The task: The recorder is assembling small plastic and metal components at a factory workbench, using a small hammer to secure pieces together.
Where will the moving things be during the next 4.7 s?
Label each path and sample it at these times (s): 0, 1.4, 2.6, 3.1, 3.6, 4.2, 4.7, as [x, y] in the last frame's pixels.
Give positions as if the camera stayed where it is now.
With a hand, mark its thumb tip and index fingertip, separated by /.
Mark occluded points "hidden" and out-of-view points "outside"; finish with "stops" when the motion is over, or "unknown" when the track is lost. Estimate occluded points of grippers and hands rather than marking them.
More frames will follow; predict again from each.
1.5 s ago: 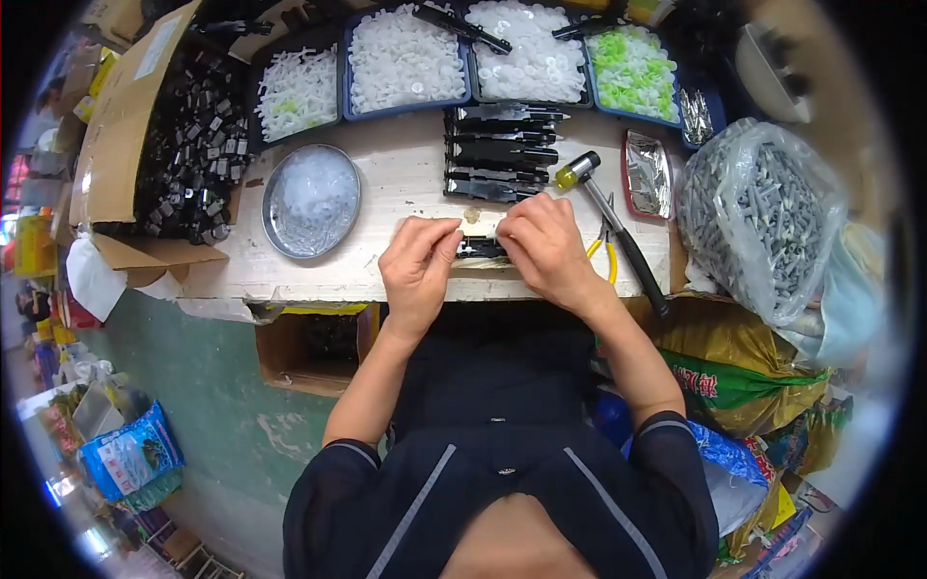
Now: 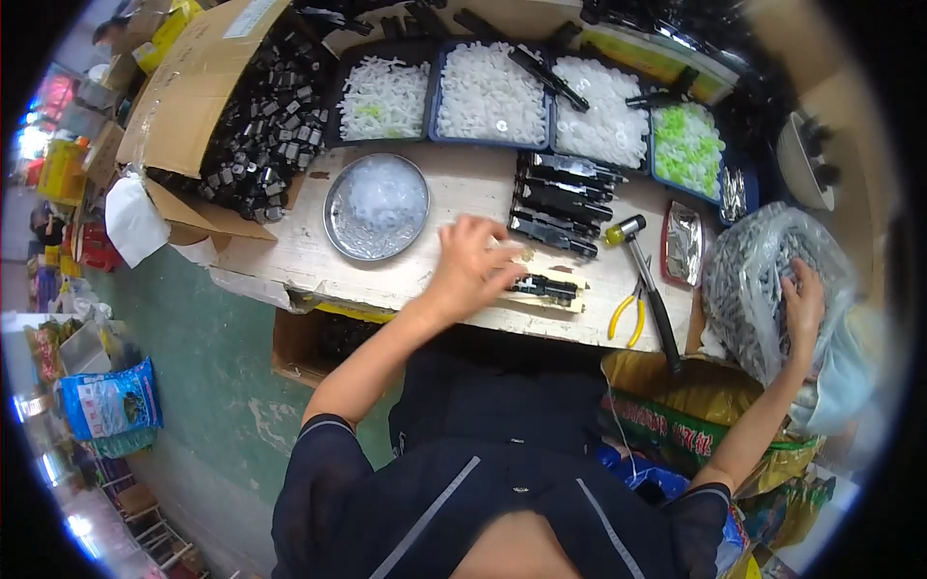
small gray plastic cylinder: hidden [810, 276] [608, 276] [522, 262] [528, 273] [552, 286] [546, 287]
small white plastic plunger: hidden [385, 69] [384, 222] [499, 257] [516, 272] [532, 280] [528, 281]
left hand: [515, 271]/[516, 257] [386, 75]/[389, 73] [377, 228]/[378, 218] [487, 264]/[489, 248] [508, 277]/[515, 264] [523, 291]/[522, 267] [522, 292]/[524, 267]
right hand: [791, 278]/[799, 261] [831, 270]/[830, 254] [608, 284]/[607, 264] [538, 281]/[536, 263] [548, 289]/[544, 270] [570, 300]/[568, 285] [566, 301]/[561, 285]

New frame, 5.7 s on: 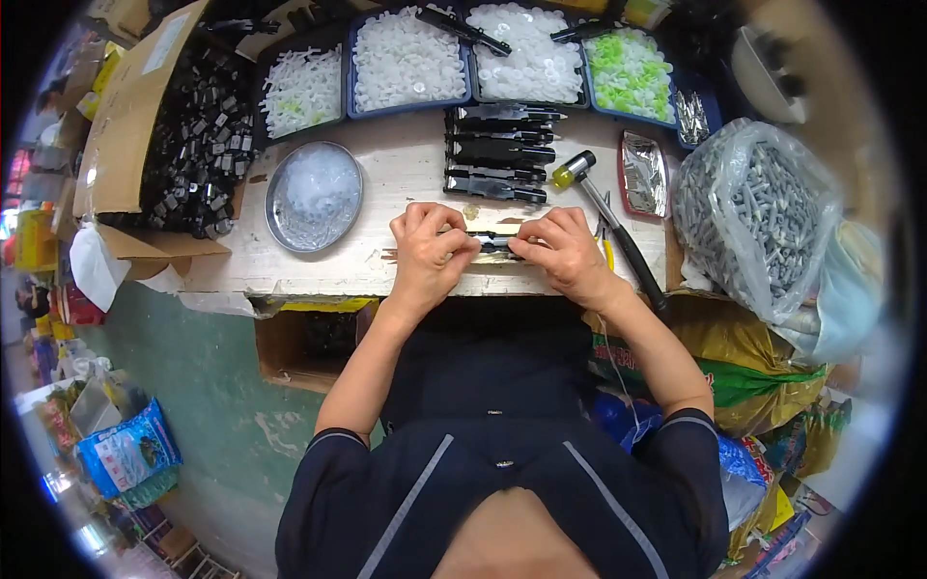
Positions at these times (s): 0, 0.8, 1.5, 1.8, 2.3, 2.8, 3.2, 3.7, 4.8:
small hammer with yellow and black head: [614, 224] [614, 224] [614, 224] [614, 224] [614, 220] [579, 269] [572, 286] [560, 270] [606, 238]
black plastic housing cover: [582, 32] [590, 31] [511, 216] [486, 239] [489, 239] [486, 241] [485, 241] [479, 237] [487, 243]
left hand: [472, 251]/[471, 249] [474, 256]/[473, 250] [478, 252]/[476, 209] [446, 257]/[457, 228] [446, 256]/[459, 227] [430, 255]/[467, 236] [436, 257]/[474, 243] [439, 239]/[473, 198] [462, 257]/[475, 209]
right hand: [540, 253]/[517, 243] [596, 61]/[579, 44] [510, 243]/[508, 200] [600, 205]/[605, 179] [598, 204]/[601, 185] [559, 255]/[556, 233] [540, 271]/[542, 249] [532, 255]/[527, 217] [580, 210]/[578, 202]

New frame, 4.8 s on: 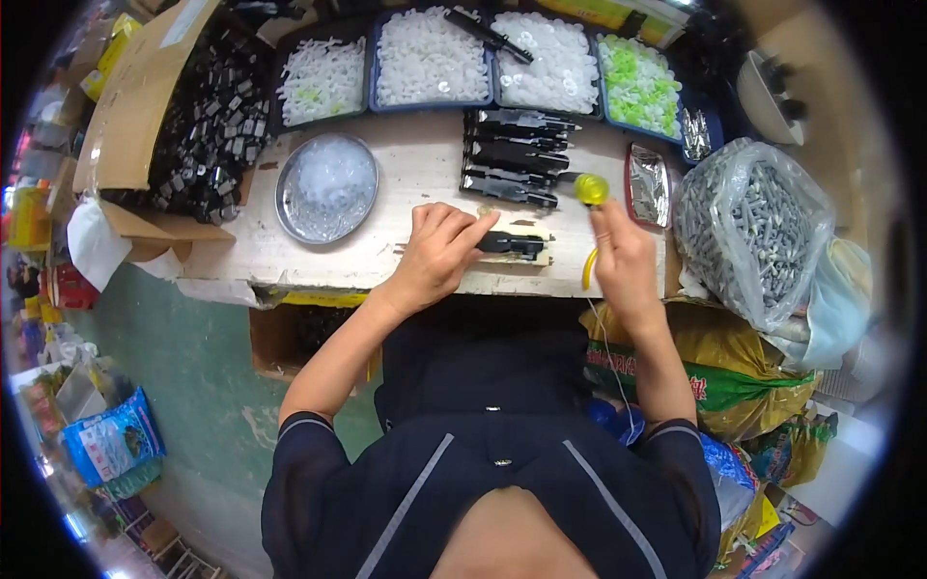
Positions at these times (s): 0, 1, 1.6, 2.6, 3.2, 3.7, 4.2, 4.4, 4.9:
small hammer with yellow and black head: [614, 243] hidden [624, 218] stops
black plastic housing half: [488, 36] [485, 28] [502, 236] [487, 242] [497, 242] stops
left hand: [472, 256]/[489, 210] [286, 176]/[278, 169] [268, 167]/[255, 162] [458, 237]/[448, 231] [459, 240]/[452, 232] [450, 254]/[461, 233] [450, 240]/[452, 224] [437, 230]/[438, 230] [444, 231]/[440, 232]
right hand: [590, 215]/[587, 208] [478, 26]/[474, 10] [501, 262]/[472, 232] [492, 248]/[491, 236] [622, 190]/[621, 183] [628, 197]/[627, 189] [634, 200]/[634, 193] [644, 195]/[643, 190] [645, 196]/[644, 191]

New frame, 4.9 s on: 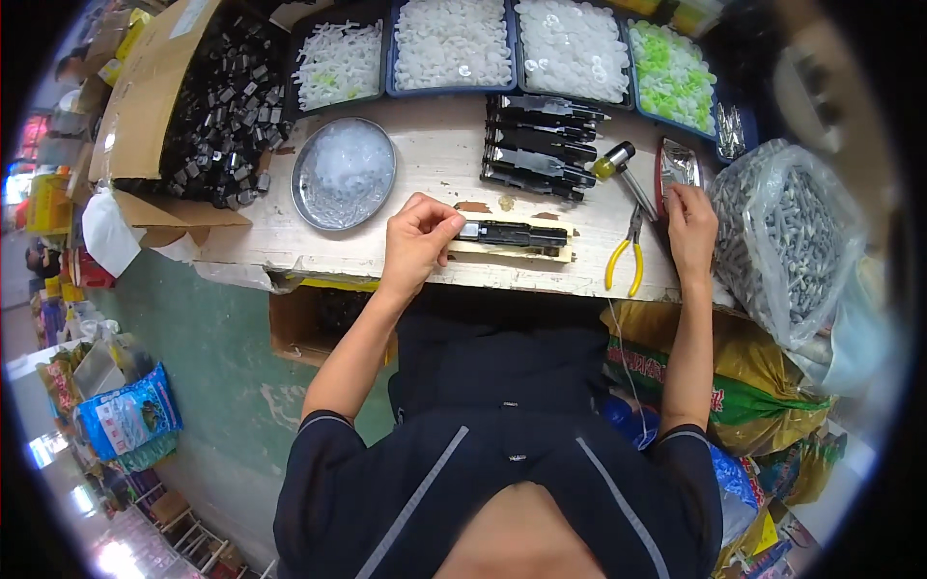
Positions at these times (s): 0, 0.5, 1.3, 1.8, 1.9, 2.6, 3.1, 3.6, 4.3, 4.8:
white plastic gear: hidden hidden hidden [459, 35] [449, 29] [493, 222] [506, 243] [501, 246] [499, 249] [493, 237]
left hand: [464, 221]/[460, 223] [461, 196]/[455, 176] [465, 60]/[459, 52] [459, 39]/[452, 34] [450, 31]/[447, 30] [480, 220]/[500, 209] [489, 237]/[504, 229] [483, 246]/[497, 233] [488, 252]/[499, 231] [487, 246]/[495, 219]
right hand: [676, 193]/[675, 188] [681, 196]/[686, 194] [688, 181]/[689, 172] [689, 173]/[690, 165] [690, 175]/[690, 166] [663, 176]/[662, 172] [519, 236]/[516, 231] [513, 237]/[512, 233] [513, 240]/[510, 237] [513, 236]/[515, 227]

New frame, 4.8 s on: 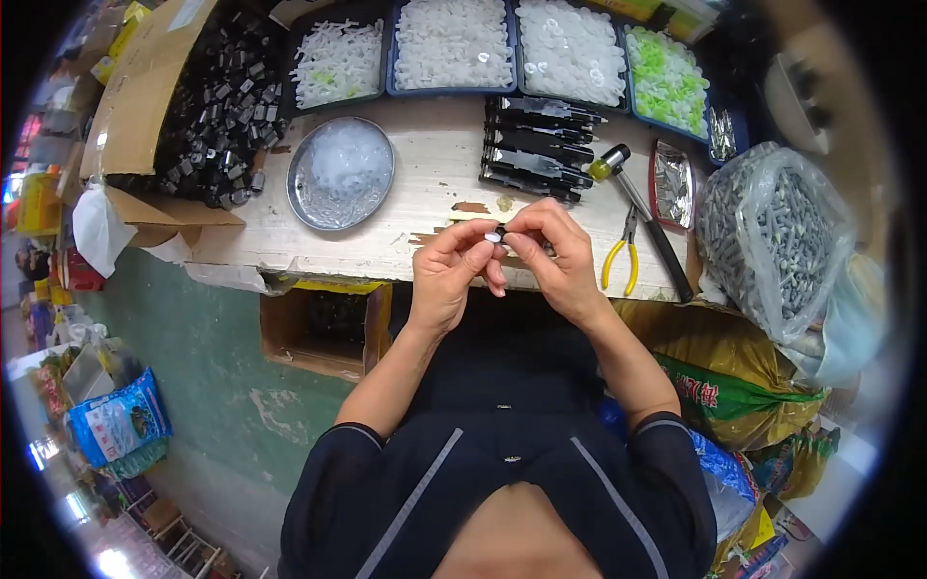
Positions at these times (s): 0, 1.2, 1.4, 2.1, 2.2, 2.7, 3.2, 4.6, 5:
white plastic gear: hidden hidden hidden hidden hidden hidden hidden [569, 59] [527, 192]
left hand: [486, 247]/[494, 220] [477, 234]/[479, 213] [483, 234]/[479, 218] [475, 235]/[475, 216] [474, 236]/[474, 218] [475, 243]/[478, 220] [481, 237]/[472, 221] [567, 65]/[562, 56] [519, 193]/[532, 180]
right hand: [512, 237]/[514, 228] [504, 232]/[497, 227] [505, 229]/[508, 223] [495, 232]/[499, 226] [495, 232]/[497, 226] [506, 230]/[494, 220] [639, 192]/[641, 186] [673, 179]/[672, 173] [684, 178]/[680, 166]

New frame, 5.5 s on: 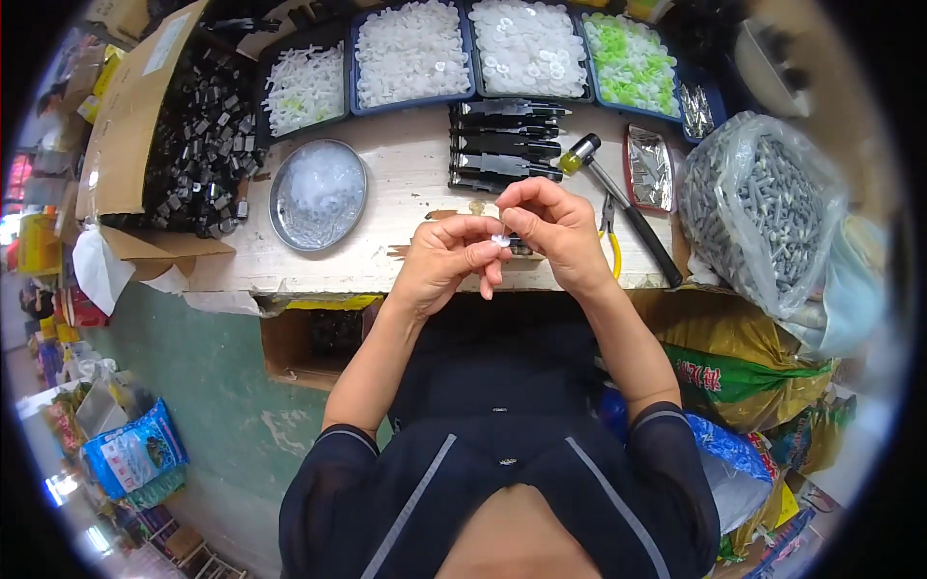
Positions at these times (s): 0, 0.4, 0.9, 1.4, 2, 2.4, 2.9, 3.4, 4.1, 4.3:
white plastic gear: [500, 240] [499, 238] [481, 223] [474, 236] hidden hidden hidden hidden hidden hidden
white plastic gear: hidden hidden hidden hidden hidden hidden hidden [601, 128] [481, 233] [475, 240]
thin metal axle pin: [503, 229] [498, 228] [482, 223] hidden hidden hidden hidden hidden hidden hidden
thin metal axle pin: hidden hidden hidden hidden hidden hidden hidden [608, 139] [508, 227] [494, 229]
left hand: [489, 245]/[502, 227] [489, 240]/[499, 225] [472, 224]/[481, 216] [467, 256]/[469, 225] [540, 192]/[532, 169] [593, 91]/[595, 90] [596, 88]/[599, 91] [594, 124]/[609, 122] [471, 239]/[475, 227] [467, 246]/[473, 233]
right hand: [507, 215]/[500, 206] [505, 216]/[504, 208] [491, 232]/[493, 222] [488, 245]/[485, 236] [645, 183]/[646, 172] [646, 175]/[645, 168] [648, 182]/[647, 170] [615, 157]/[611, 145] [525, 217]/[518, 214] [511, 218]/[505, 214]

